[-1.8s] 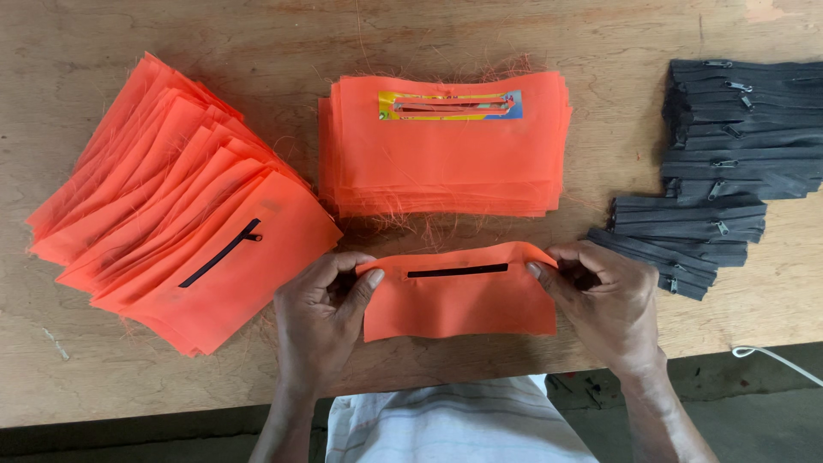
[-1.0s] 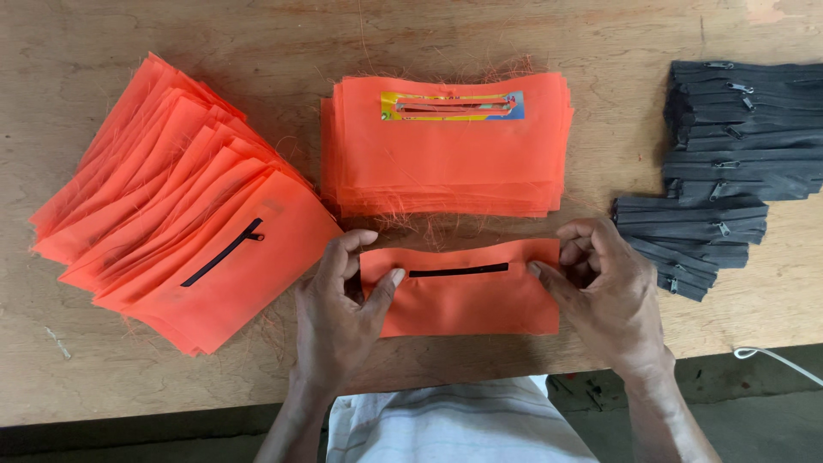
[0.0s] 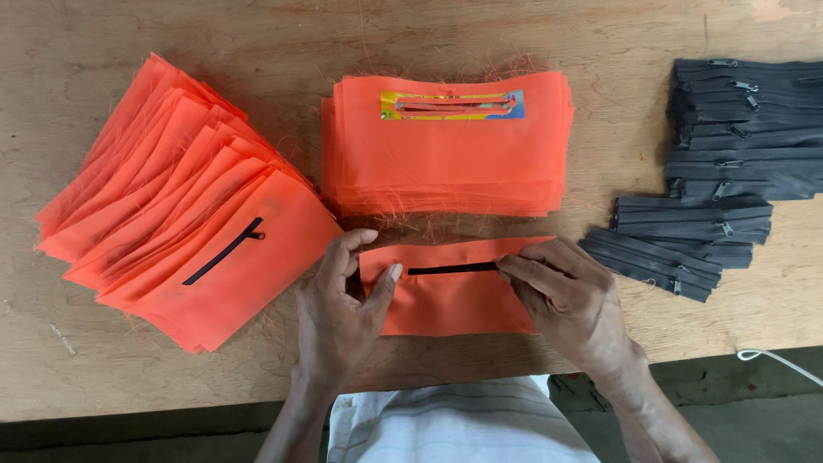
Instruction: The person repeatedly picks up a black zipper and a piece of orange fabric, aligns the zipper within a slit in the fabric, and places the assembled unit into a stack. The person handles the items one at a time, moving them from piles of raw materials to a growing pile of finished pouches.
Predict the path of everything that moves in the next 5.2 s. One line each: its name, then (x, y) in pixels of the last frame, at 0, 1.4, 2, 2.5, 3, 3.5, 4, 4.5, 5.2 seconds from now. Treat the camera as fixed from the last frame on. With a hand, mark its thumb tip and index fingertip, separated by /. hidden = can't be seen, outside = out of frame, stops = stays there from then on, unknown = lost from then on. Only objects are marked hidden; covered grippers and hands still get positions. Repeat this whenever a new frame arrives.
orange fabric panel with slit: (458, 292) (454, 290) (450, 292) (451, 292) (450, 291) (461, 291) (458, 289) (465, 287) (506, 306)
black zipper: (458, 269) (448, 268) (443, 270) (444, 270) (449, 268) (458, 266) (457, 266) (463, 264) (498, 293)
left hand: (394, 267)/(371, 236) (399, 270)/(374, 240) (397, 272)/(374, 240) (397, 270)/(377, 244) (391, 288)/(409, 264) (440, 285)/(446, 267) (392, 286)/(385, 252) (407, 258)/(400, 234) (450, 289)/(440, 263)
right hand: (508, 276)/(503, 263) (480, 280)/(472, 261) (476, 280)/(468, 265) (477, 280)/(469, 265) (478, 277)/(472, 261) (479, 280)/(472, 259) (518, 274)/(519, 255) (519, 274)/(520, 255) (538, 272)/(566, 168)

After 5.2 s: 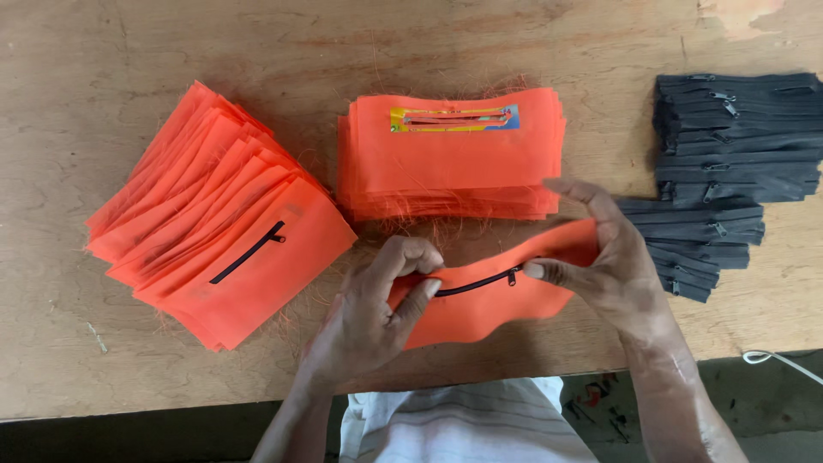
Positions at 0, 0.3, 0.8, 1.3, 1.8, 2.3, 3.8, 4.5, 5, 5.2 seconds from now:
orange fabric panel with slit: (489, 296) (493, 304) (517, 278) (521, 304) (515, 291) (463, 301) (255, 272) stops
black zipper: (480, 283) (492, 291) (509, 266) (506, 283) (504, 274) (455, 295) (243, 254) stops
black zipper: (675, 284) (675, 284) (675, 284) (675, 284) (675, 284) (675, 284) (675, 284) (631, 252) (615, 250) (615, 257)
left hand: (442, 287)/(432, 262) (497, 286)/(483, 249) (447, 266)/(418, 243) (513, 296)/(514, 239) (458, 290)/(448, 274) (418, 314)/(444, 274) (500, 278)/(547, 250) (595, 260)/(644, 217) (597, 238)/(621, 209) (588, 245)/(611, 244)
right hand: (524, 273)/(546, 183) (509, 283)/(526, 211) (562, 249)/(593, 192) (524, 280)/(539, 205) (564, 271)/(576, 229) (496, 284)/(493, 230) (600, 275)/(596, 251) (628, 257)/(638, 242) (620, 261)/(632, 247) (616, 271)/(631, 260)

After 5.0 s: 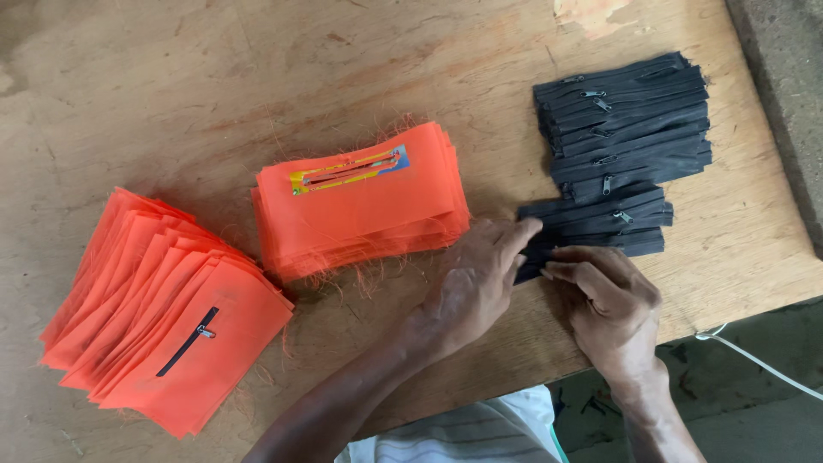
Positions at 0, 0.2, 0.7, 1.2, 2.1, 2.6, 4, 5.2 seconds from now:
black zipper: (540, 269) (545, 274) (675, 296) (571, 285) (477, 275) (436, 355) (413, 304) (409, 305)
left hand: (521, 260)/(534, 229) (515, 268)/(535, 264) (513, 298)/(535, 276) (550, 324)/(565, 250) (504, 307)/(495, 293) (438, 365)/(418, 372) (417, 314)/(417, 299) (405, 315)/(415, 302)
right hand: (549, 278)/(553, 264) (547, 288)/(554, 276) (703, 308)/(724, 293) (602, 302)/(620, 268) (537, 305)/(531, 271) (485, 332)/(480, 304) (443, 312)/(469, 265) (489, 325)/(473, 309)

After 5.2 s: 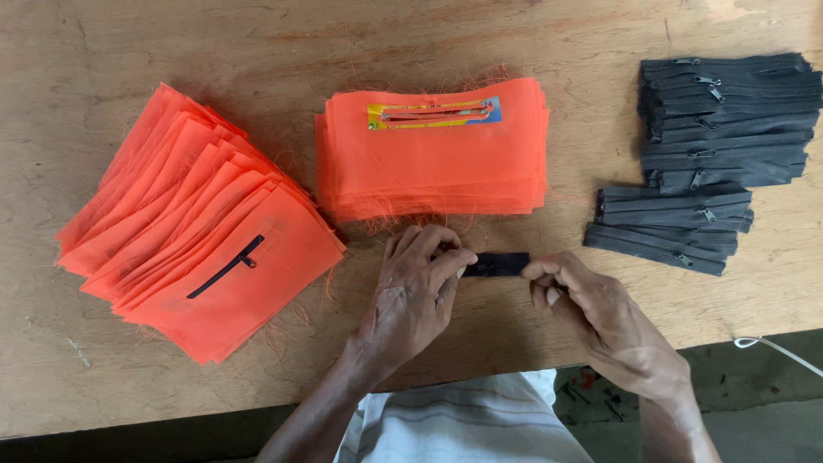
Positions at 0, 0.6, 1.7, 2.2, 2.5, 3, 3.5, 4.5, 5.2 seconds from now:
orange fabric panel with slit and yellow-blue strip: (436, 139) (436, 139) (436, 139) (436, 139) (436, 139) (436, 139) (436, 139) (619, 196) (538, 240)
left hand: (455, 274)/(470, 262) (483, 275)/(478, 258) (416, 255)/(419, 245) (539, 320)/(541, 285) (526, 316)/(538, 302) (542, 424)/(530, 417) (554, 379)/(539, 355) (424, 205)/(445, 179) (507, 213)/(495, 196)
right hand: (543, 296)/(529, 277) (541, 278)/(538, 264) (538, 255)/(545, 243) (597, 265)/(553, 255) (606, 270)/(557, 266) (593, 249)/(587, 223) (524, 204)/(523, 158) (676, 187)/(699, 161) (654, 244)/(648, 121)

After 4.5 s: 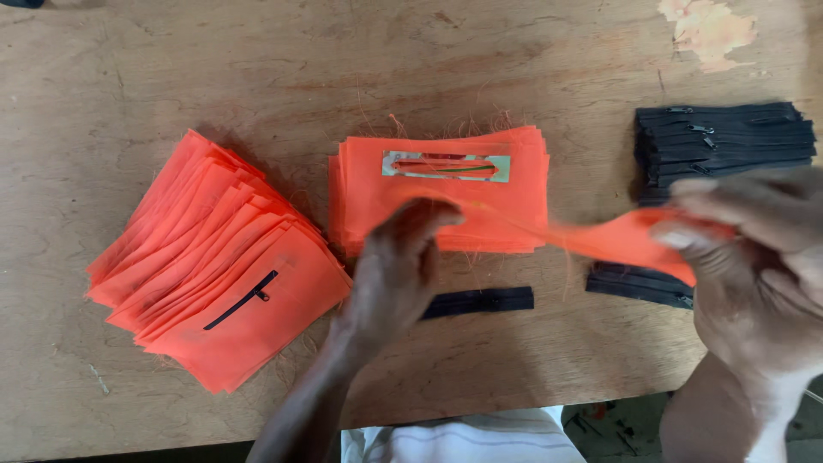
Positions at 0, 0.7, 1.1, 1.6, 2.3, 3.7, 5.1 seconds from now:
orange fabric panel with slit and yellow-blue strip: (611, 238) (539, 282) (514, 254) (531, 339) (470, 350) (464, 349) (465, 330)
left hand: (430, 237)/(449, 213) (506, 249)/(495, 233) (457, 244)/(425, 194) (440, 318)/(424, 288) (404, 340)/(396, 335) (401, 333)/(387, 328) (404, 323)/(391, 324)
right hand: (664, 231)/(684, 208) (640, 285)/(635, 172) (569, 274)/(580, 236) (624, 300)/(633, 274) (549, 320)/(562, 299) (542, 320)/(557, 302) (537, 304)/(552, 287)

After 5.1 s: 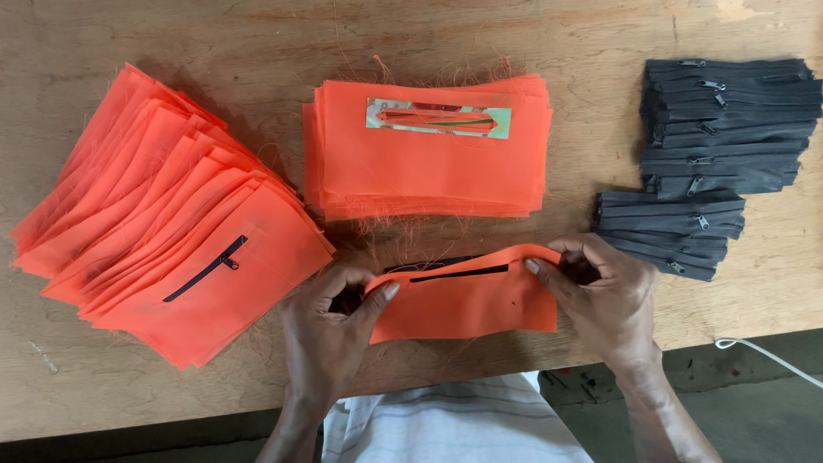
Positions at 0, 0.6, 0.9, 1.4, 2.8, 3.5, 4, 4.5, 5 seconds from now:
black zipper: (453, 266) (461, 268) (461, 268) (458, 267) (430, 277) (413, 282) (411, 284) (411, 283) (428, 274)
orange fabric panel with slit and yellow-blue strip: (463, 300) (461, 293) (461, 292) (459, 293) (450, 296) (442, 299) (440, 299) (441, 296) (465, 292)
left hand: (392, 288)/(378, 290) (402, 264)/(372, 251) (403, 263)/(373, 251) (402, 264)/(373, 251) (394, 281)/(350, 229) (391, 281)/(346, 231) (392, 279)/(370, 243) (407, 296)/(402, 273) (452, 283)/(464, 259)
right hand: (534, 266)/(552, 247) (531, 267)/(563, 238) (533, 266)/(561, 240) (503, 284)/(507, 273) (502, 280)/(496, 265) (469, 282)/(455, 269) (467, 284)/(453, 270) (461, 280)/(461, 275) (481, 276)/(475, 259)

